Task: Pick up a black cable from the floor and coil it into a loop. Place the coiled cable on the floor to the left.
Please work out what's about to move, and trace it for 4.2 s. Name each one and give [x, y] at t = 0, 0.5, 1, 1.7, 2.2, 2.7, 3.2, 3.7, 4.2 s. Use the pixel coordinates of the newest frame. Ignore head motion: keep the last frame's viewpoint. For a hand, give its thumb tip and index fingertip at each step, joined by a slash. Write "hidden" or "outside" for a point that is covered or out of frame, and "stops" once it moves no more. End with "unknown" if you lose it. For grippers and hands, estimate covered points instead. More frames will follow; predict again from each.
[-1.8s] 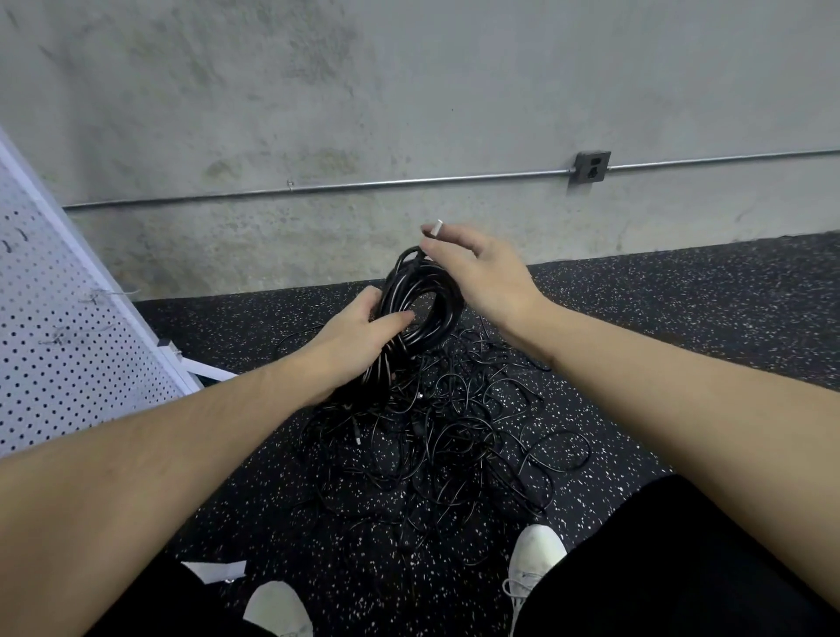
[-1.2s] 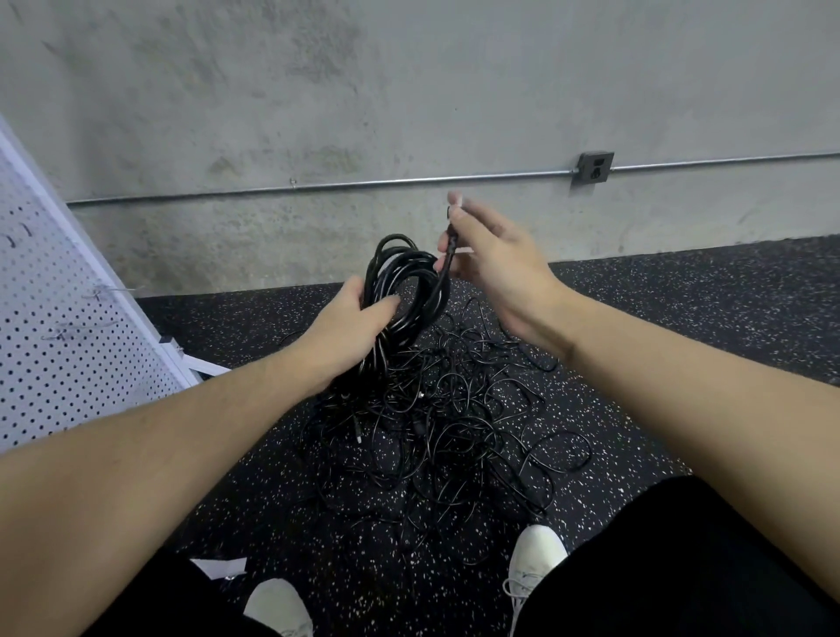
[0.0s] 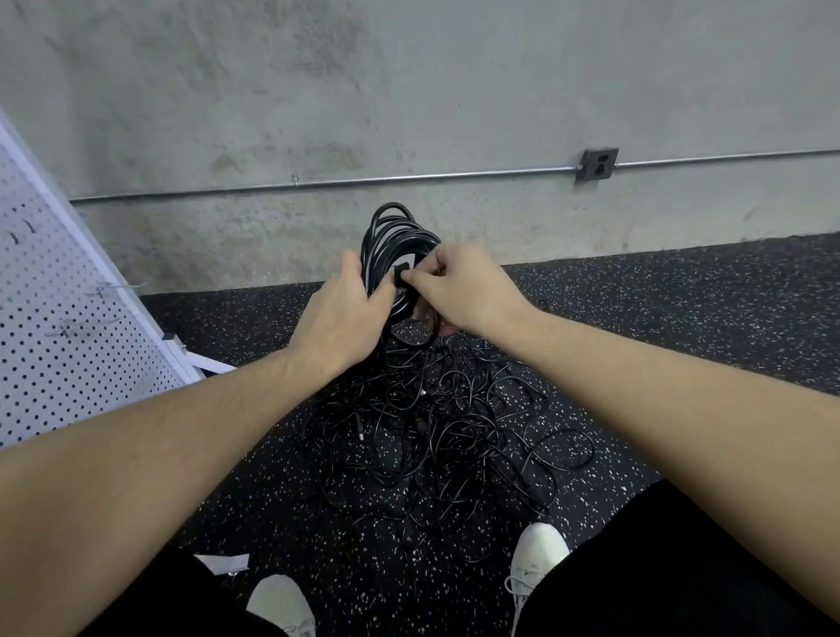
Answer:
coiled black cable: [391, 297] [391, 299] [400, 291] [409, 312] [400, 311] [380, 331] [317, 357] [260, 414] [249, 489]
left hand: [391, 267]/[370, 281] [383, 272]/[362, 283] [400, 250]/[390, 258] [410, 270]/[415, 267] [403, 268]/[400, 276] [390, 298]/[393, 315] [321, 337]/[322, 337] [258, 389]/[257, 396] [254, 450]/[228, 456]
right hand: [404, 268]/[413, 286] [416, 284]/[410, 285] [429, 234]/[473, 211] [456, 243]/[431, 253] [471, 246]/[467, 247] [448, 271]/[450, 264] [400, 326]/[387, 310] [322, 391]/[318, 393] [302, 448]/[296, 454]

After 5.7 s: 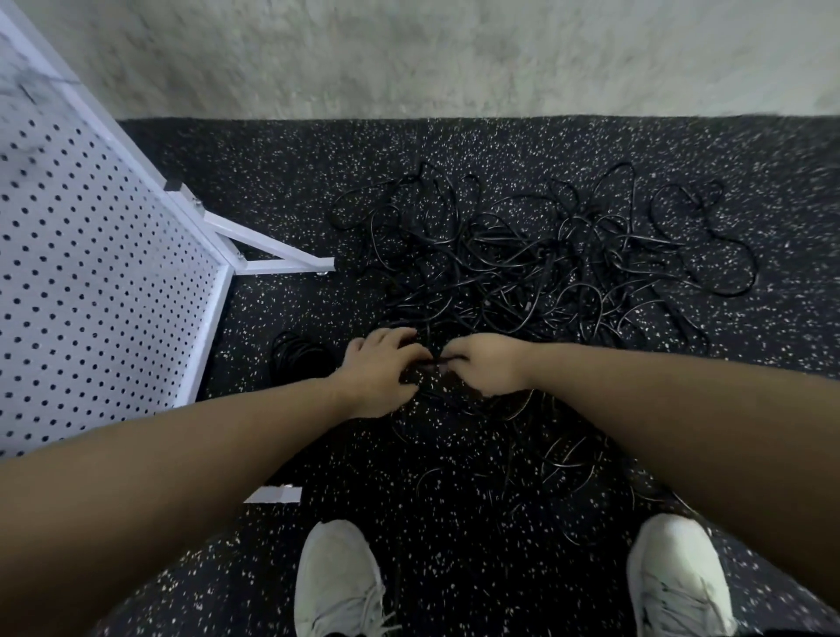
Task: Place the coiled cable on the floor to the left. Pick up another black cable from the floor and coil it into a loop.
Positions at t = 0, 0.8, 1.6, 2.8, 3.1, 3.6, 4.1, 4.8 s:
black power cord: [437, 361] [691, 185] [718, 166] [519, 266] [577, 175] [647, 262] [618, 230] [634, 205]
left hand: [419, 383]/[430, 352] [594, 194]/[619, 195] [558, 216]/[564, 251] [457, 91]/[495, 143] [685, 189]/[536, 198] [629, 457]/[707, 424] [623, 108]/[657, 148] [634, 261]/[641, 265]
right hand: [448, 360]/[438, 368] [793, 171]/[776, 221] [739, 244]/[700, 286] [589, 339]/[620, 367] [574, 201]/[554, 251] outside/[594, 60] [613, 315]/[540, 330] [655, 152]/[610, 162]

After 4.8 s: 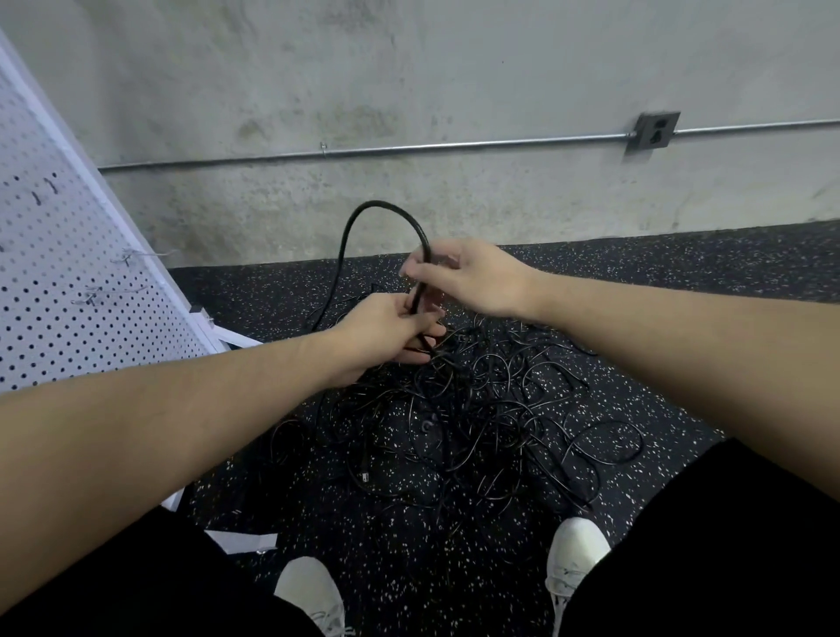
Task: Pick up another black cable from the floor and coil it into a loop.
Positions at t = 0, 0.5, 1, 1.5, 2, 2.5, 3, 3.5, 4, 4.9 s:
black power cord: [420, 289] [421, 293] [440, 288] [433, 305] [456, 273] [477, 221] [440, 237] [446, 257] [448, 257] [422, 267]
left hand: [435, 313]/[440, 315] [404, 258]/[405, 249] [455, 299]/[449, 302] [412, 279]/[418, 297] [442, 250]/[435, 257] [423, 278]/[435, 301] [385, 222]/[376, 219] [438, 204]/[436, 218] [437, 211]/[456, 227] [429, 202]/[439, 222]
right hand: [408, 270]/[401, 274] [446, 326]/[442, 337] [443, 300]/[460, 312] [487, 283]/[462, 283] [442, 299]/[458, 293] [496, 271]/[496, 266] [471, 268]/[476, 285] [427, 277]/[433, 299] [436, 295]/[430, 287] [437, 344]/[462, 348]

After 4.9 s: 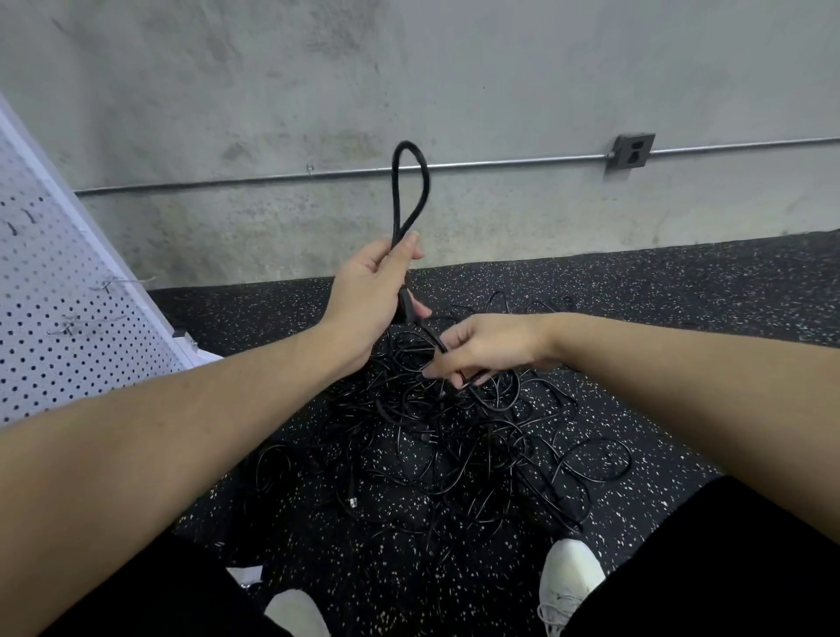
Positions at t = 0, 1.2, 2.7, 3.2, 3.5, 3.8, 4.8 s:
black power cord: [404, 296] [425, 307] [432, 286] [425, 275] [428, 273] [425, 279] [413, 287]
left hand: [410, 232]/[420, 251] [426, 291]/[426, 301] [433, 286]/[436, 308] [442, 265]/[443, 265] [438, 259]/[448, 272] [422, 270]/[453, 287] [404, 251]/[430, 287]
right hand: [421, 372]/[446, 375] [472, 240]/[470, 250] [461, 226]/[442, 239] [450, 169]/[459, 231] [465, 160]/[476, 231] [468, 184]/[468, 230] [439, 234]/[418, 232]

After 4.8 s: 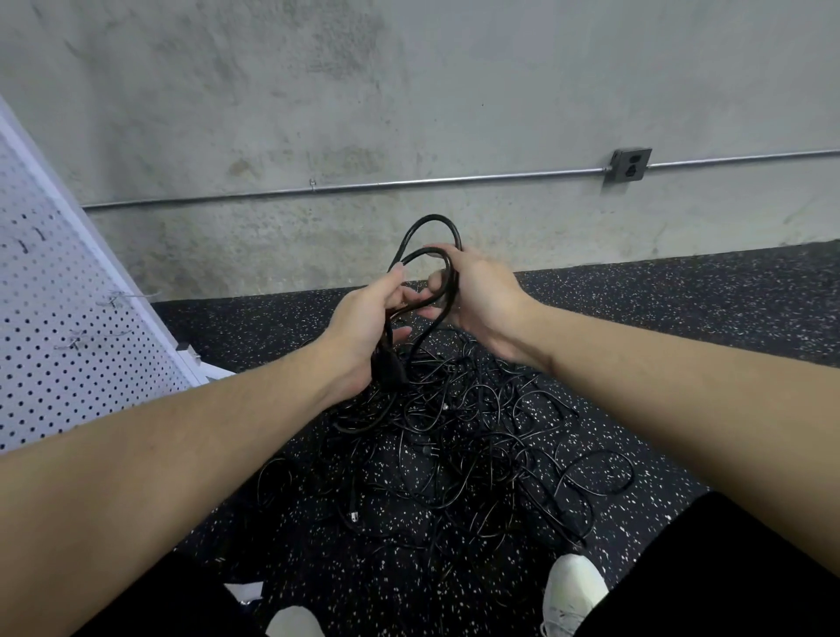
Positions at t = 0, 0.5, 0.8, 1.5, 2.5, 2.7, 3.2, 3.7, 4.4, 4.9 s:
black power cord: [413, 302] [411, 291] [422, 285] [426, 285] [407, 263] [387, 268] [364, 277] [417, 294] [433, 285] [445, 284]
left hand: [404, 268]/[430, 302] [396, 255]/[392, 291] [419, 252]/[445, 276] [442, 261]/[435, 288] [431, 252]/[451, 238] [401, 261]/[421, 231] [419, 270]/[385, 242] [420, 320]/[430, 308] [440, 306]/[440, 303] [504, 307]/[460, 315]
right hand: [438, 251]/[418, 248] [430, 247]/[413, 270] [449, 246]/[426, 265] [447, 225]/[447, 262] [450, 248]/[400, 331] [408, 301]/[408, 374] [436, 333]/[446, 345] [444, 251]/[440, 273] [449, 221]/[472, 238] [460, 194]/[476, 226]

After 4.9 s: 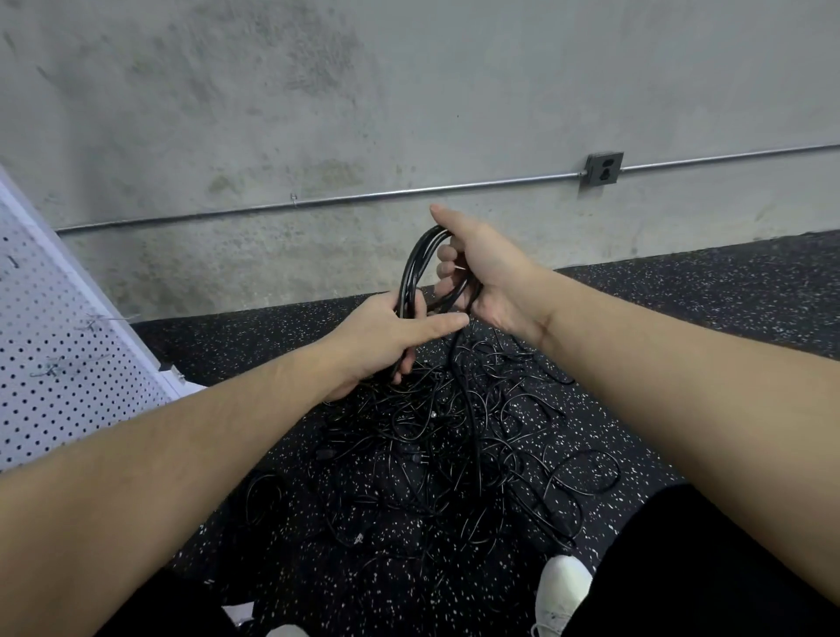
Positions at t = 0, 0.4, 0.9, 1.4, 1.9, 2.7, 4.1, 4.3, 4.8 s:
black power cord: [417, 297] [428, 309] [411, 282] [357, 268] [362, 279] [401, 288] [411, 301] [388, 275] [346, 293]
left hand: [473, 318]/[432, 327] [475, 329]/[423, 349] [434, 282]/[463, 284] [383, 274]/[401, 247] [367, 257]/[391, 299] [421, 291]/[404, 337] [443, 306]/[475, 310] [417, 279]/[446, 273] [369, 301]/[384, 295]
right hand: [428, 209]/[446, 239] [440, 200]/[463, 239] [474, 230]/[422, 255] [419, 380]/[469, 389] [410, 282]/[450, 312] [434, 219]/[432, 248] [452, 197]/[442, 253] [424, 297]/[392, 332] [419, 346]/[447, 357]

